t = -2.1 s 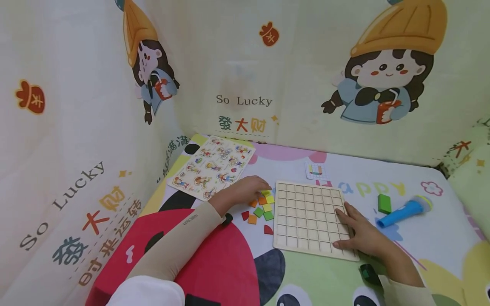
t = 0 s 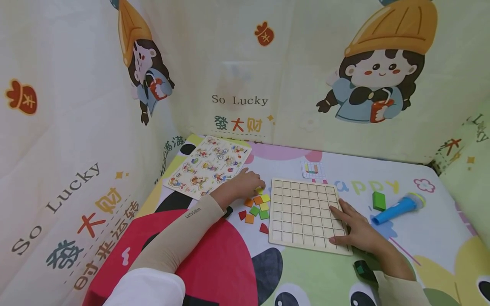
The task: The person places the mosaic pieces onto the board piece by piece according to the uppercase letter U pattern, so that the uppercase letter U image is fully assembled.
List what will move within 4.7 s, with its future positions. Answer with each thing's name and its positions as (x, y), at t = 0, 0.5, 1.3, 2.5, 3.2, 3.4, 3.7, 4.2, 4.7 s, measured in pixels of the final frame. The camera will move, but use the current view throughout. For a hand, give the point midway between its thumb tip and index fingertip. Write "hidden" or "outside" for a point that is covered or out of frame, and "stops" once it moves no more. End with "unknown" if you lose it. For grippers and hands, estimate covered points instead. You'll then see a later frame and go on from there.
yellow square mosaic tile: (260, 190) (270, 185) (285, 191) stops
left hand: (261, 194) (270, 187) (286, 193) (290, 194) (273, 197) (271, 199) (269, 201) (268, 203) (260, 209)

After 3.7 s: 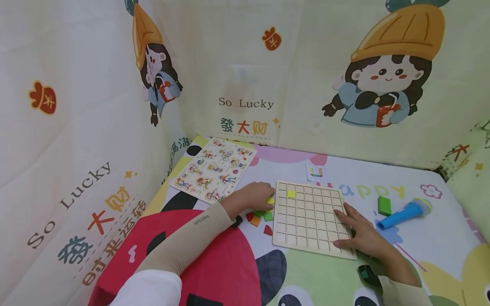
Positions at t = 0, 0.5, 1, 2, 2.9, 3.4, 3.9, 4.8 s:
yellow square mosaic tile: (271, 201) (271, 203) (264, 205) (263, 197) (267, 191) (278, 194) (288, 197) (293, 201)
left hand: (274, 204) (273, 206) (264, 211) (263, 198) (270, 193) (281, 196) (290, 201) (296, 205)

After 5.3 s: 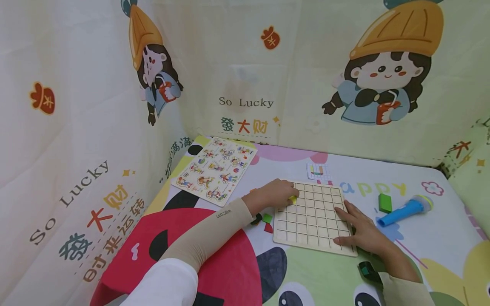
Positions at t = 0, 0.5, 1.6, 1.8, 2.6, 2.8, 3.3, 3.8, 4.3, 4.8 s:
left hand: (296, 203) (294, 203) (292, 202) (293, 203) (274, 205) (268, 208) (258, 211) (253, 212) (255, 212) (260, 210)

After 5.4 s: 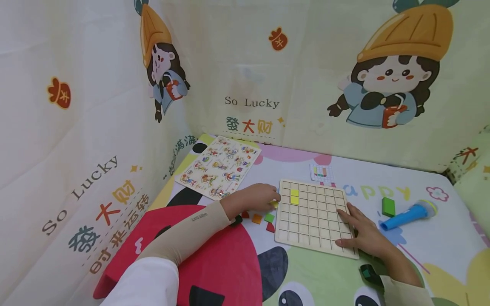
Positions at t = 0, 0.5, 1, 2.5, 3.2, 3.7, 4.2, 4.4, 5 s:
yellow square mosaic tile: (275, 205) (284, 206) (292, 205) (296, 207) stops
left hand: (277, 208) (287, 209) (294, 210) (299, 212) (286, 217) (278, 219) (273, 220) (272, 224) (271, 228)

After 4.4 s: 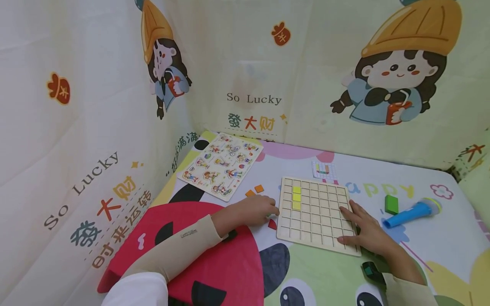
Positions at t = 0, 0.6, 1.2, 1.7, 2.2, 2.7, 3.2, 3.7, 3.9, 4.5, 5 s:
left hand: (274, 220) (273, 225) (268, 228) (268, 230) (269, 228) (268, 230) (269, 233) (269, 234) (269, 233) (270, 230) (275, 224)

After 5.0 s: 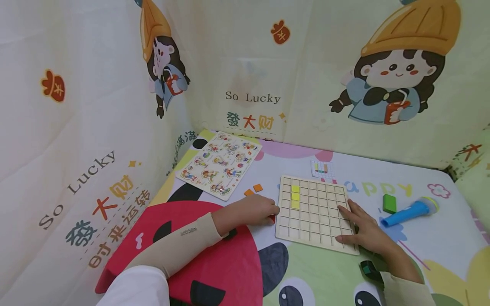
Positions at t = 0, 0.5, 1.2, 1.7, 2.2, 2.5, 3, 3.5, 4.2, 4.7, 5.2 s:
red quarter-circle mosaic tile: (273, 218) (281, 214) (292, 211) (296, 212) stops
left hand: (274, 223) (283, 221) (293, 218) (297, 218) (297, 218) (297, 218) (298, 218) (287, 212) (273, 211) (269, 214) (268, 216)

